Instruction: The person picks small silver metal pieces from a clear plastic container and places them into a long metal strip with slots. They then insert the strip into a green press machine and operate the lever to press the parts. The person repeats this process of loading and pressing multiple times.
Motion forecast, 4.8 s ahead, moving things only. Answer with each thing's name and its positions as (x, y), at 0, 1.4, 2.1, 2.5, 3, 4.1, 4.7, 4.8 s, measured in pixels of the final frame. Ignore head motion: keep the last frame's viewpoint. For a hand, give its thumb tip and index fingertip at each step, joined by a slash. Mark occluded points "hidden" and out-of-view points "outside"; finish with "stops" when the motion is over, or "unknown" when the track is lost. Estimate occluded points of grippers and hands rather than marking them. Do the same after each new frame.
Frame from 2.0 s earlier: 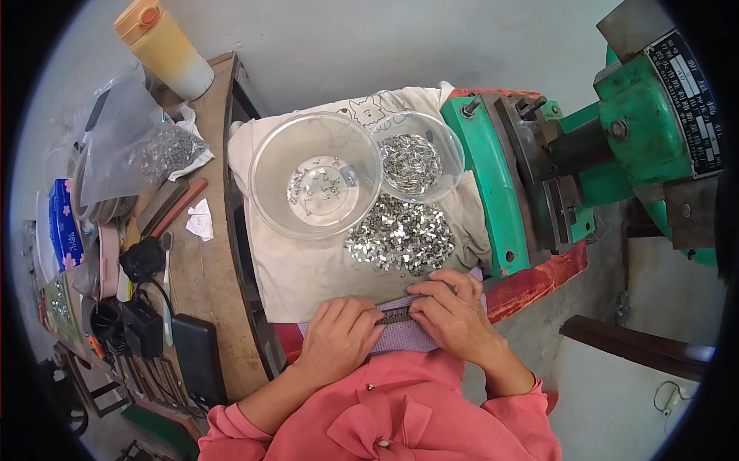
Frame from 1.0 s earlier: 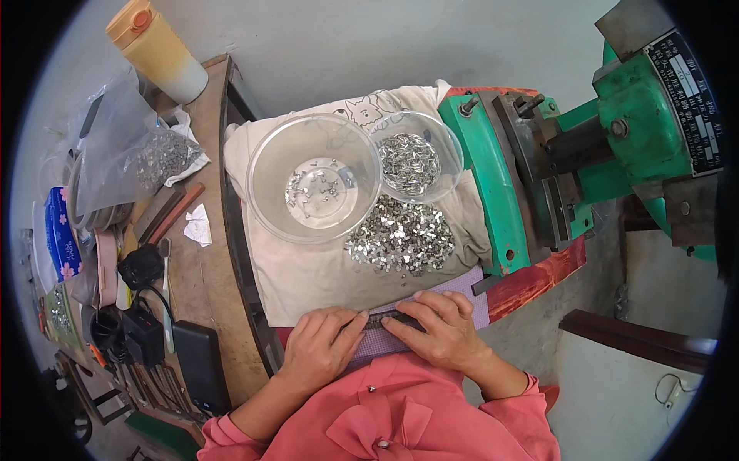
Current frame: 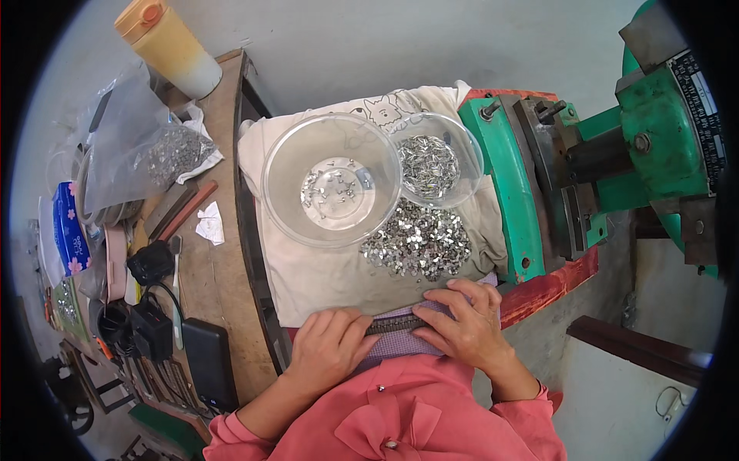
left hand: (370, 338)/(367, 323) (368, 321)/(365, 313) (372, 321)/(366, 303) (356, 321)/(348, 297) (372, 317)/(371, 309) (342, 333)/(353, 318) (338, 328)/(348, 313) (340, 321)/(347, 308)
right hand: (422, 331)/(421, 314) (417, 320)/(414, 312) (447, 215)/(451, 202) (411, 171)/(408, 168) (407, 167)/(403, 155) (410, 175)/(407, 169) (414, 175)/(414, 172) (416, 173)/(416, 168)

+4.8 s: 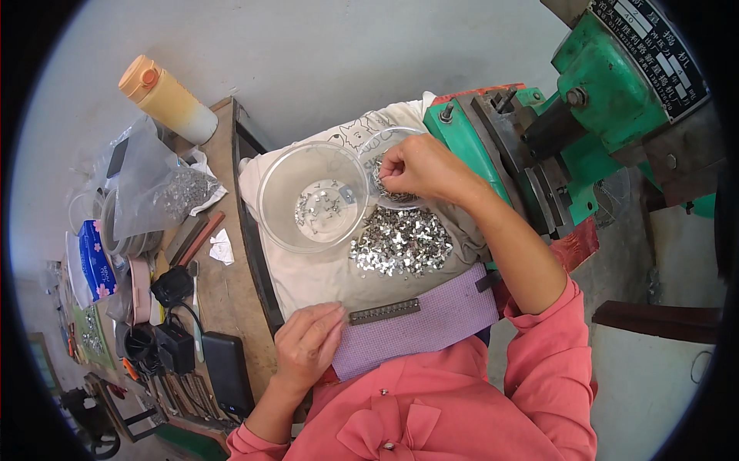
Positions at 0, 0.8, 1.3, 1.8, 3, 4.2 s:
left hand: (340, 323)/(342, 308) (409, 162)/(402, 146) (394, 157)/(391, 156) (396, 154)/(392, 157) (385, 159)/(382, 151) (348, 327)/(343, 318)
right hand: (393, 183)/(392, 178) (412, 147)/(410, 148) (405, 147)/(397, 154) (406, 143)/(397, 152) (398, 144)/(399, 153) (369, 302)/(376, 298)

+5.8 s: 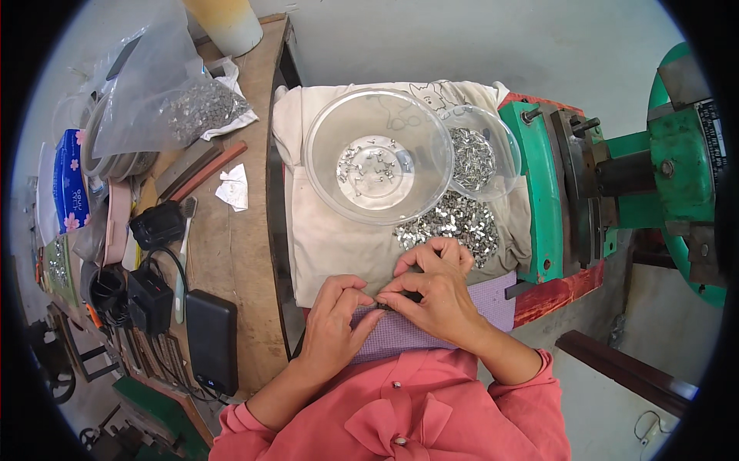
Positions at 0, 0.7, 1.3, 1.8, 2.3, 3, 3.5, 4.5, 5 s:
long slotted metal strip: (397, 302) (396, 301) (397, 302) (399, 302) (407, 302) (415, 302) (411, 320) (404, 320) (402, 321)
left hand: (377, 315)/(364, 302) (379, 315)/(366, 301) (378, 314)/(368, 301) (376, 313)/(367, 300) (376, 316)/(366, 299) (372, 316)/(368, 299) (368, 336)/(366, 321) (375, 335)/(368, 320) (376, 335)/(370, 320)
right hand: (383, 301)/(390, 293) (393, 304)/(398, 291) (406, 302)/(415, 291) (410, 301)/(416, 290) (442, 306)/(447, 295) (446, 314)/(451, 297) (446, 325)/(449, 311) (414, 301)/(415, 296) (403, 295)/(405, 291)

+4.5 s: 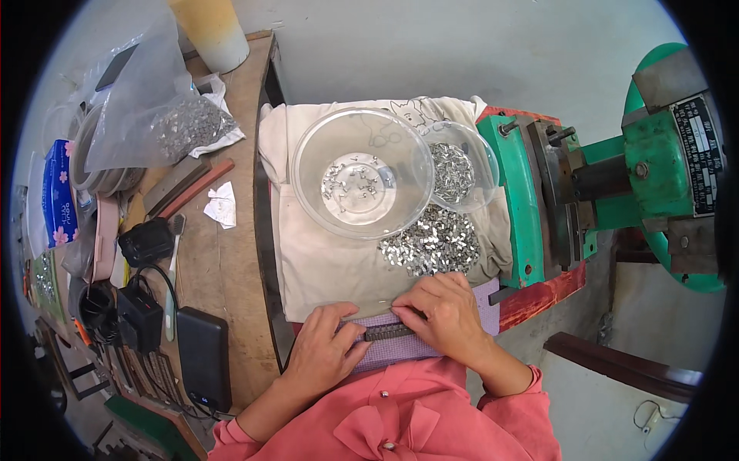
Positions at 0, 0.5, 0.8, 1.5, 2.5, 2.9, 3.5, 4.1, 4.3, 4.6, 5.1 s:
long slotted metal strip: (393, 331) (391, 332) (391, 331) (394, 313) (390, 314) (389, 314) (399, 311) stops
left hand: (364, 346)/(357, 332) (365, 347)/(359, 332) (366, 347)/(358, 333) (355, 333)/(352, 320) (357, 329)/(354, 315) (358, 329)/(355, 314) (357, 334)/(350, 306) (381, 344)/(376, 299) (403, 344)/(408, 304) (429, 292)/(438, 262) (471, 163)/(464, 143)
right hand: (400, 312)/(402, 307) (389, 307)/(392, 302) (402, 308)/(400, 302) (455, 289)/(452, 284) (398, 311)/(401, 303) (398, 311)/(402, 302) (462, 236)/(466, 229) (427, 182)/(422, 172) (426, 178)/(425, 172) (440, 171)/(441, 171) (476, 148)/(465, 150)

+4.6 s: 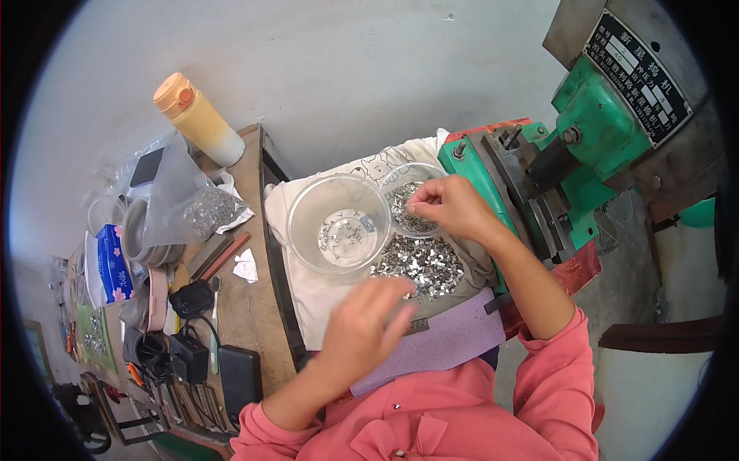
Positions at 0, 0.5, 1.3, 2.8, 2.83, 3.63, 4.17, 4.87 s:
left hand: (409, 308)/(406, 282) (426, 194)/(418, 179) (417, 182)/(411, 181) (355, 340)/(354, 331) (356, 341)/(355, 332) (363, 338)/(362, 328) stops
right hand: (411, 207)/(415, 206) (428, 180)/(423, 183) (426, 179)/(416, 179) (406, 316)/(409, 310) (406, 316)/(410, 310) (411, 330)/(415, 320) stops

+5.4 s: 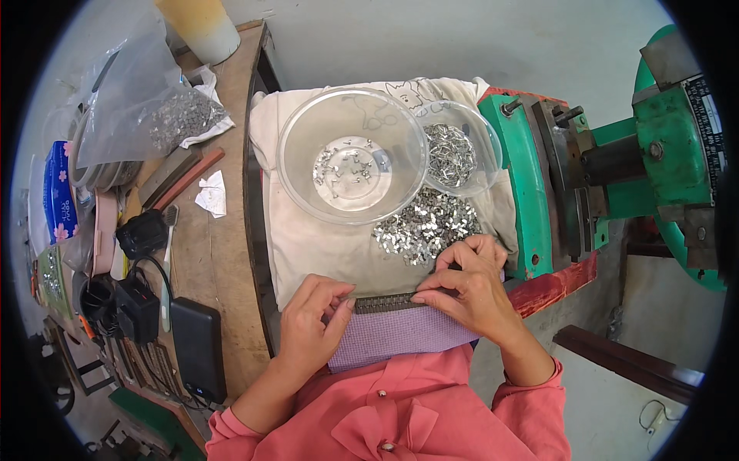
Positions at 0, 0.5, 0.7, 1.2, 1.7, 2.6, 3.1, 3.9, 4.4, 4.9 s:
right hand: (419, 305)/(428, 288) (426, 299)/(432, 288) (426, 300)/(430, 289) (427, 298)/(433, 288) (438, 296)/(441, 288) (420, 313)/(420, 304) (415, 310)/(414, 303) (472, 295)/(476, 288) (504, 306)/(517, 283) (511, 303)/(526, 280)

